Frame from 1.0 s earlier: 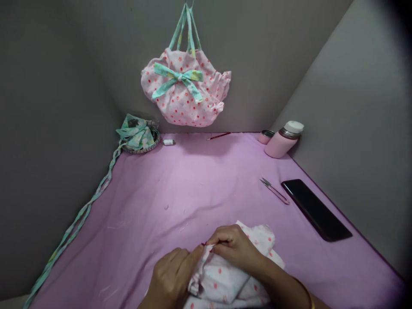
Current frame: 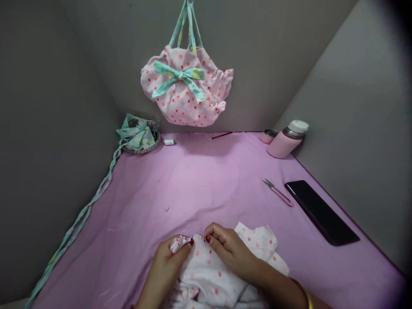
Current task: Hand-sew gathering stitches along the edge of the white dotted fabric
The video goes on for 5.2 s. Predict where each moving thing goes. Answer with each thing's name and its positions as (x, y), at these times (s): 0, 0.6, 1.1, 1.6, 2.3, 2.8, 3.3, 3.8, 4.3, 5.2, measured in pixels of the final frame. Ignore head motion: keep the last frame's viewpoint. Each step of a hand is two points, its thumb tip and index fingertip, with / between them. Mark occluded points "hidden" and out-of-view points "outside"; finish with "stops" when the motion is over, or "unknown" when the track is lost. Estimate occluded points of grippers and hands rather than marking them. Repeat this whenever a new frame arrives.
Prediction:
sewing needle with white thread: (203, 236) (197, 236) (192, 236) (197, 238) stops
left hand: (194, 242)/(189, 253) (194, 242)/(192, 251) (192, 241)/(191, 248) (191, 239)/(192, 246) (192, 238)/(191, 246) (188, 247)/(194, 249) (191, 258)/(197, 251) (187, 252)/(193, 253) (191, 249)/(198, 247) (192, 241)/(192, 246)

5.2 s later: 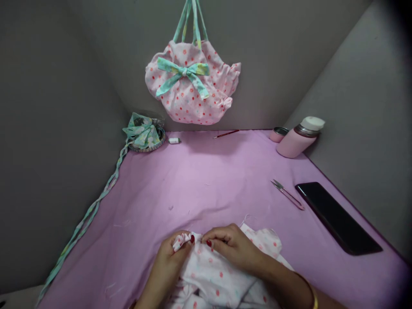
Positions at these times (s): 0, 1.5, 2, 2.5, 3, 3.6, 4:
left hand: (194, 241)/(194, 246) (202, 244)/(197, 250) (197, 240)/(194, 248) (194, 240)/(186, 253) (197, 247)/(199, 256) (195, 236)/(190, 247) (197, 237)/(198, 245)

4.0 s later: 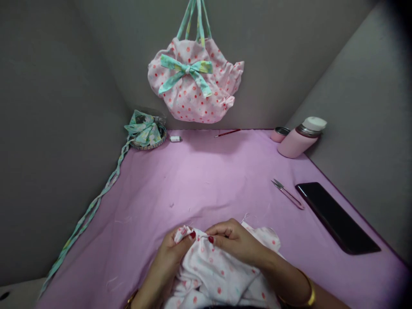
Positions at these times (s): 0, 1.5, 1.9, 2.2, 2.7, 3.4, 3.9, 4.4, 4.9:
left hand: (197, 234)/(199, 241) (195, 234)/(191, 245) (194, 241)/(196, 249) (196, 248)/(200, 249) (193, 253)/(203, 245) (199, 257)/(205, 246) (195, 237)/(197, 243) (196, 234)/(196, 242) (200, 235)/(199, 244)

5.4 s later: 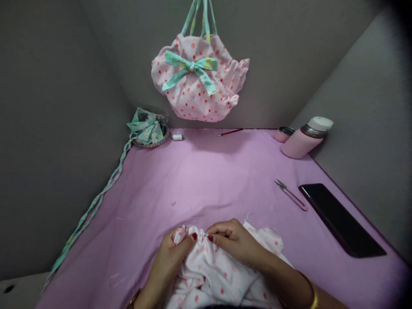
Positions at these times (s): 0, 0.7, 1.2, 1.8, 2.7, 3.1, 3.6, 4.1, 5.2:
left hand: (199, 235)/(194, 241) (196, 243)/(201, 242) (196, 231)/(192, 240) (199, 233)/(199, 238) (200, 232)/(197, 238) (197, 233)/(197, 238) (196, 239)/(200, 241) (194, 245)/(202, 245) (199, 230)/(199, 234)
right hand: (210, 238)/(203, 243) (210, 236)/(201, 240) (209, 233)/(201, 237) (209, 235)/(201, 239) (209, 237)/(198, 237) stops

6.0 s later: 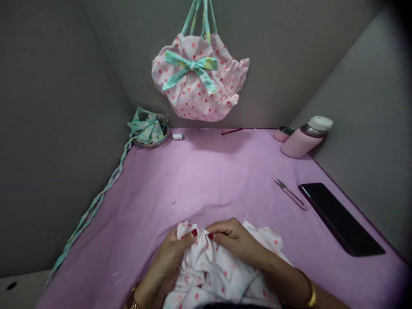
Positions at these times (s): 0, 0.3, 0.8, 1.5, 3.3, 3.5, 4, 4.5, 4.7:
white fabric with pink dots: (220, 270) (221, 272) (223, 272) (227, 279) (231, 268) (232, 270) stops
sewing needle with white thread: (205, 233) (205, 232) (205, 229) (206, 224) (268, 177) outside hidden hidden hidden
left hand: (199, 229)/(199, 233) (204, 232)/(201, 234) (205, 230)/(198, 237) (205, 233)/(203, 238) (198, 229)/(194, 236) (194, 228)/(190, 236) (194, 228)/(189, 236) stops
right hand: (209, 235)/(197, 236) (208, 235)/(199, 238) (208, 233)/(207, 240) (209, 229)/(206, 224) (273, 177)/(269, 180) outside unknown

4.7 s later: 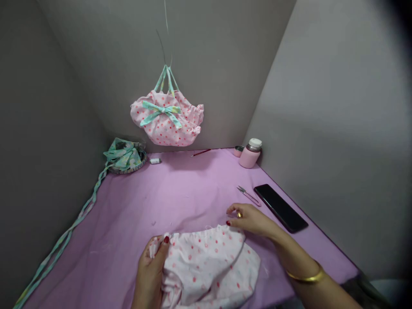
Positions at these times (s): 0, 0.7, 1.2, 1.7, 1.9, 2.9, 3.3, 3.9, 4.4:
white fabric with pink dots: (207, 268) (203, 258) (205, 255) (204, 257) (204, 257) (203, 250) (205, 256) (207, 264) (205, 265)
sewing needle with white thread: hidden (239, 197) (314, 166) hidden hidden hidden hidden hidden hidden
left hand: (172, 240)/(167, 248) (166, 236)/(164, 238) (161, 236)/(160, 244) (164, 236)/(161, 243) (164, 236)/(162, 242) (165, 236)/(160, 242) (171, 238)/(167, 250) (169, 273)/(180, 262) (169, 277)/(176, 281)
right hand: (230, 221)/(229, 217) (238, 204)/(238, 203) (311, 167)/(317, 168) (309, 208)/(312, 212) (233, 213)/(245, 220) (230, 209)/(233, 213) (228, 204)/(226, 200) (194, 244)/(183, 250) (195, 240)/(186, 247)

